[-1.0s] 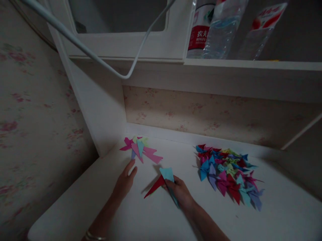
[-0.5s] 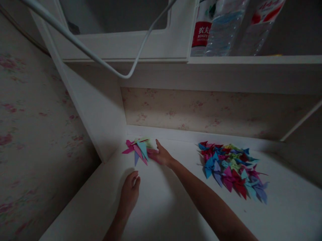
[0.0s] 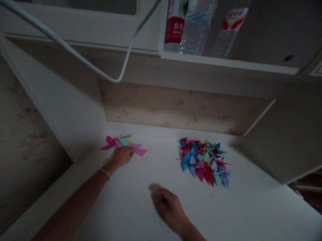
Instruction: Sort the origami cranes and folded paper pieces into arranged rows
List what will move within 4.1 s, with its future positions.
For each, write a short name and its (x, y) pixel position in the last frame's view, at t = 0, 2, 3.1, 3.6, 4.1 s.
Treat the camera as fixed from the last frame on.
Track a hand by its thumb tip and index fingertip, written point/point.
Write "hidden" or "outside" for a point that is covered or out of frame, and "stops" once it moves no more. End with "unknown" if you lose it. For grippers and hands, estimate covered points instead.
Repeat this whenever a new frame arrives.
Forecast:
bunch of blue, purple and red cranes: (204, 170) (198, 176) (192, 184) stops
left hand: (132, 152)/(134, 151) (191, 184)/(185, 158) (187, 186)/(191, 182) (188, 183)/(190, 182) (202, 200)/(195, 189)
right hand: (156, 197)/(153, 197) (201, 178)/(202, 167) (193, 182)/(191, 173) (200, 184)/(197, 180) (201, 183)/(196, 183)

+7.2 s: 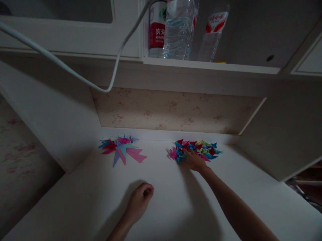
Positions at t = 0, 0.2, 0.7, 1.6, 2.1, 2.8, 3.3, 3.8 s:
bunch of blue, green and pink cranes: (179, 156) (173, 155) (170, 156) (173, 158) (167, 158) (169, 160) (143, 139) (129, 145)
bunch of pink cranes: (219, 167) (219, 167) (219, 167) (219, 167) (208, 164) (194, 160) (194, 159) (195, 162)
left hand: (152, 190)/(155, 192) (152, 191)/(155, 193) (152, 195)/(156, 196) (153, 197)/(157, 198) (169, 172)/(169, 162) (170, 162)/(170, 160) (147, 141)/(145, 140) (126, 161)/(126, 158)

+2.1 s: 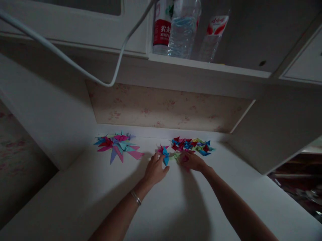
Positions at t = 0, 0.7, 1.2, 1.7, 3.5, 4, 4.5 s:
bunch of blue, green and pink cranes: (165, 155) (166, 156) (141, 136) (127, 142) stops
bunch of pink cranes: (186, 157) (191, 157) (190, 155) (190, 158) (115, 139) stops
bunch of multicolored cranes: (200, 145) (200, 145) (200, 145) (200, 145) (201, 146) (190, 147) (180, 148)
left hand: (167, 167)/(167, 158) (167, 158)/(167, 157) (146, 138)/(143, 137) (124, 157)/(124, 155) (135, 179)/(138, 181) (134, 179)/(136, 183) (132, 181)/(136, 183)

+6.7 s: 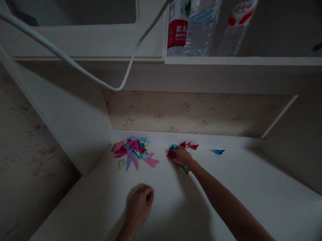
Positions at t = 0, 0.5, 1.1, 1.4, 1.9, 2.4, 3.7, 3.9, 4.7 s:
bunch of red cranes: (172, 155) (169, 153) (137, 141) (137, 141) (137, 141) (137, 141) hidden hidden hidden
bunch of blue, yellow and magenta cranes: (182, 162) (182, 162) (182, 162) (182, 162) (186, 159) (190, 161) (135, 159) (124, 158) (124, 158)
light green crane: (185, 170) (185, 170) (185, 170) (185, 170) (185, 170) (185, 170) (185, 170) (188, 184) hidden
left hand: (151, 193)/(154, 196) (150, 194)/(154, 197) (150, 194)/(154, 197) (156, 192)/(159, 194) (196, 170)/(191, 157) (195, 167)/(192, 163) unknown
right hand: (172, 159)/(173, 152) (167, 155)/(167, 153) (152, 157)/(148, 154) (190, 182)/(187, 184) (202, 181)/(198, 182) (197, 184)/(193, 187) stops

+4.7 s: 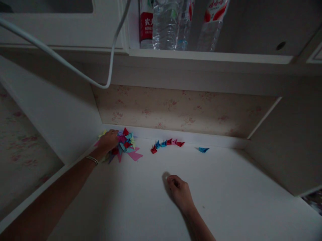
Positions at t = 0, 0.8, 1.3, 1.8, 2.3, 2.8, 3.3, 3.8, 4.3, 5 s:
bunch of red and pink cranes: (175, 143) (175, 143) (159, 144) (146, 148) (122, 135) (124, 138) (124, 138) (124, 138) hidden hidden
blue and red crane pair: (156, 147) (156, 147) (150, 148) (137, 152) (137, 152) (137, 152) (139, 149) (134, 164) hidden hidden
blue crane: (203, 150) (202, 149) (177, 149) (177, 149) (177, 149) (175, 149) (167, 161) (145, 157) hidden hidden
right hand: (169, 179)/(167, 181) (199, 141)/(200, 140) (151, 146)/(156, 143) (139, 149)/(143, 149) (119, 131)/(124, 125) (177, 150)/(176, 148) (170, 166)/(167, 163) (147, 153)/(148, 153) (127, 178)/(129, 170) (139, 212)/(134, 212)

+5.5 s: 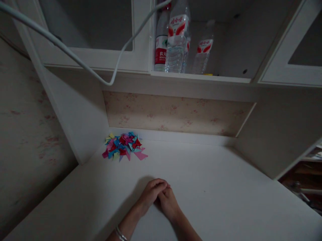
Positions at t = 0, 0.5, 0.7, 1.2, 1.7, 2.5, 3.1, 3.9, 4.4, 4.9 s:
left hand: (166, 185)/(170, 186) (165, 183)/(171, 186) (162, 179)/(170, 185) (164, 181)/(170, 186) (166, 186)/(171, 188) stops

